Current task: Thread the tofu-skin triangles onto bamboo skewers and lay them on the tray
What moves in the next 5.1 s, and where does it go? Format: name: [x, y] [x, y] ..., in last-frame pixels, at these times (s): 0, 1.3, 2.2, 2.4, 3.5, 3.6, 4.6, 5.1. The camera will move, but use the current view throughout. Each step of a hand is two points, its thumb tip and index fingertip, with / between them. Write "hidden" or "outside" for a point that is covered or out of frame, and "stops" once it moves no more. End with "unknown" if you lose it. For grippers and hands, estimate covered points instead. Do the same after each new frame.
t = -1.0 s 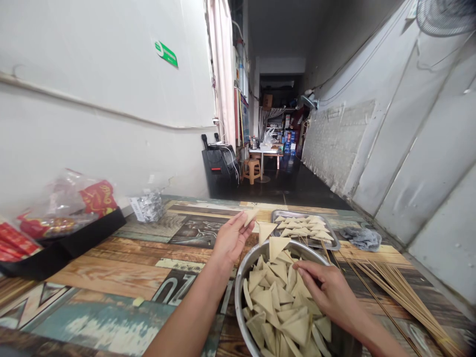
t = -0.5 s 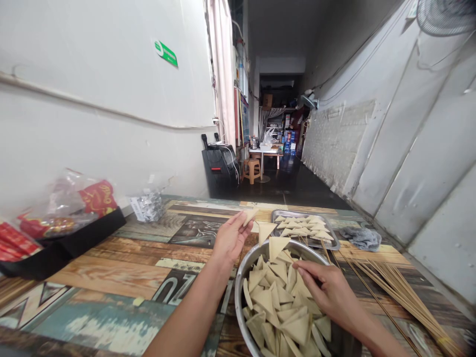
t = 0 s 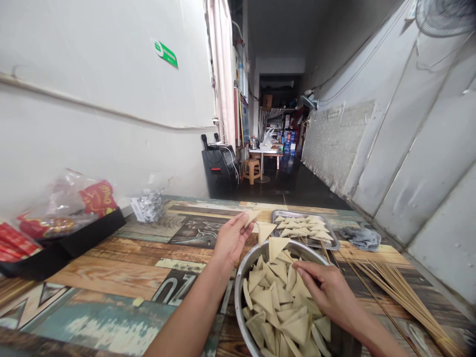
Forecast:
bamboo skewer with tofu-skin triangles: [274, 241] [273, 242] [277, 236] [278, 237] [276, 243] [276, 244] [275, 245] [315, 219]
tofu-skin triangle: [251, 215] [255, 222] [261, 211] [261, 211] [256, 219] [254, 221] [259, 222] [305, 205]
left hand: [248, 217]/[247, 212] [251, 220]/[253, 220] [280, 238]/[282, 239] [283, 240]/[286, 242] [254, 217]/[262, 220] [250, 216]/[254, 217] [256, 221]/[259, 219] [265, 229]/[263, 220]
right hand: [300, 271]/[293, 278] [300, 273]/[289, 270] [302, 269]/[290, 262] [302, 268]/[290, 261] [300, 273]/[288, 268] [300, 274]/[288, 269] [299, 275]/[288, 271] [325, 239]/[321, 243]

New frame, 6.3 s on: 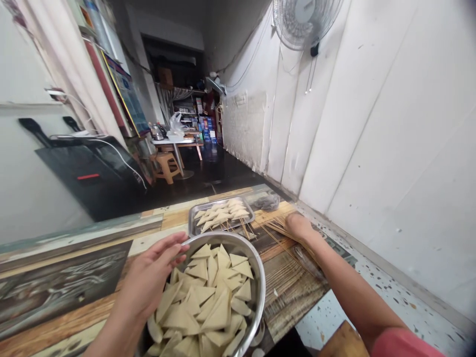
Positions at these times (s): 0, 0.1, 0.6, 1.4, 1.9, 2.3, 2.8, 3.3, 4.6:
bamboo skewer: hidden hidden [257, 203] [221, 200] [224, 235] [219, 245] [218, 247] [221, 244] [211, 257]
tofu-skin triangle: hidden hidden hidden hidden [192, 232] [179, 233] [183, 242] [186, 252] [182, 239]
left hand: [186, 243]/[185, 235] [187, 243]/[186, 236] [203, 260]/[206, 252] [213, 270]/[217, 263] [193, 231]/[192, 228] [175, 232]/[173, 232] [182, 238]/[187, 230] [196, 254]/[198, 250] [178, 237]/[177, 236]

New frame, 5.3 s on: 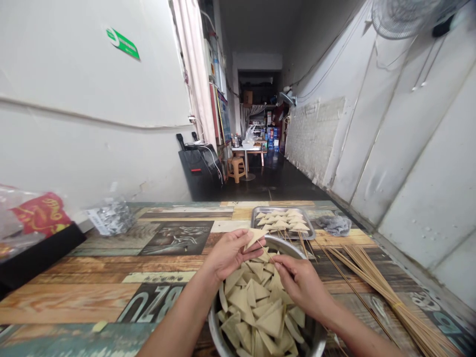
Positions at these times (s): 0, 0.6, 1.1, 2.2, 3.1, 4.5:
bamboo skewer: [273, 258] [269, 258] [270, 258] [269, 258] [271, 253] [277, 221]
tofu-skin triangle: [255, 236] [246, 229] [249, 229] [247, 229] [263, 241] [280, 227]
left hand: [254, 234]/[257, 234] [244, 227]/[243, 228] [247, 227]/[246, 228] [243, 226]/[241, 226] [256, 235]/[258, 237] [267, 242]/[266, 248]
right hand: [277, 265]/[268, 267] [277, 267]/[271, 273] [278, 266]/[273, 272] [277, 267]/[272, 274] [277, 264]/[272, 268] [293, 248]/[284, 253]

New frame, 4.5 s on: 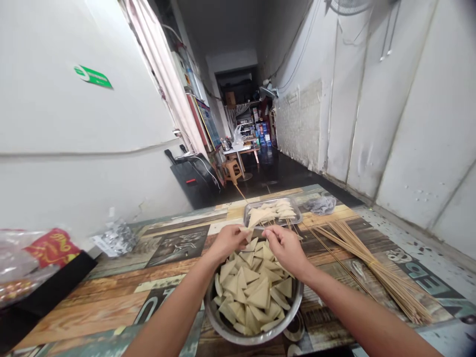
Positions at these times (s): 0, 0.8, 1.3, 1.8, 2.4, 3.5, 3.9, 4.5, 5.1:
bamboo skewer: [253, 211] [240, 239] stops
tofu-skin triangle: [257, 216] [244, 241] stops
tofu-skin triangle: [246, 232] [211, 215] [211, 216] [211, 216] [211, 216] [213, 216] [212, 219] [217, 219] [217, 219]
left hand: [251, 232]/[251, 237] [210, 220]/[212, 217] [209, 220]/[212, 216] [208, 220]/[212, 216] [209, 220]/[213, 216] [210, 218]/[212, 218] [208, 219]/[209, 217] [213, 220]/[214, 218] [214, 219]/[215, 218]
right hand: [268, 232]/[263, 238] [257, 255]/[251, 258] stops

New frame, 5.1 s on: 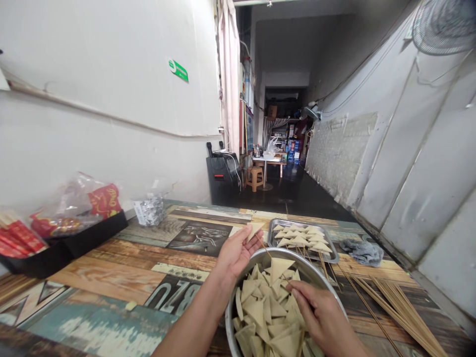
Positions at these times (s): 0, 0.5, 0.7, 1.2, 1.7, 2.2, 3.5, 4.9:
bamboo skewer: [274, 262] [274, 262] [274, 262] [275, 262] [278, 259] [284, 255] [294, 237] [275, 263]
tofu-skin triangle: [280, 267] [279, 267] [278, 267] [279, 266] [281, 263] [287, 258] [301, 247] [279, 268]
tofu-skin triangle: [254, 229] [252, 231] [253, 231] [255, 232] [263, 238] [278, 243] [293, 231] [267, 256]
tofu-skin triangle: hidden hidden hidden hidden hidden hidden [281, 258] [243, 226]
left hand: [252, 228]/[252, 227] [248, 227]/[250, 225] [249, 227]/[250, 226] [251, 228]/[252, 229] [258, 234]/[261, 234] [274, 236]/[279, 237] [281, 262]/[278, 259] [241, 223]/[243, 222]
right hand: [295, 294]/[283, 288] [294, 294]/[284, 292] [295, 296]/[284, 293] [295, 295]/[284, 291] [297, 291]/[287, 289] [302, 284]/[292, 281] [313, 275]/[302, 272] [295, 293]/[285, 290]

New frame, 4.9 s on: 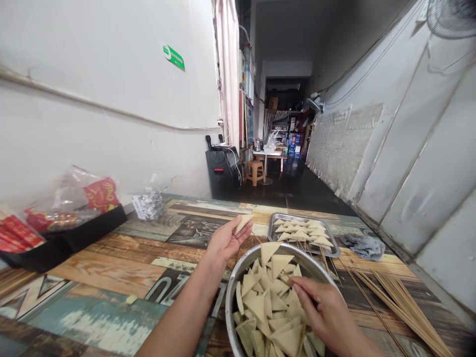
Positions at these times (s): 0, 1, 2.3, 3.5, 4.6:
tofu-skin triangle: [268, 251] [270, 250] [272, 244] [273, 239] [269, 236]
tofu-skin triangle: [243, 221] [254, 225] [265, 229] [259, 220] [259, 217]
left hand: [241, 218]/[243, 217] [251, 222]/[251, 223] [265, 233]/[266, 232] [277, 244]/[279, 244] [288, 256]/[289, 260]
right hand: [297, 289]/[286, 286] [297, 288]/[285, 283] [299, 284]/[287, 280] [300, 283]/[289, 278] [300, 283]/[288, 274]

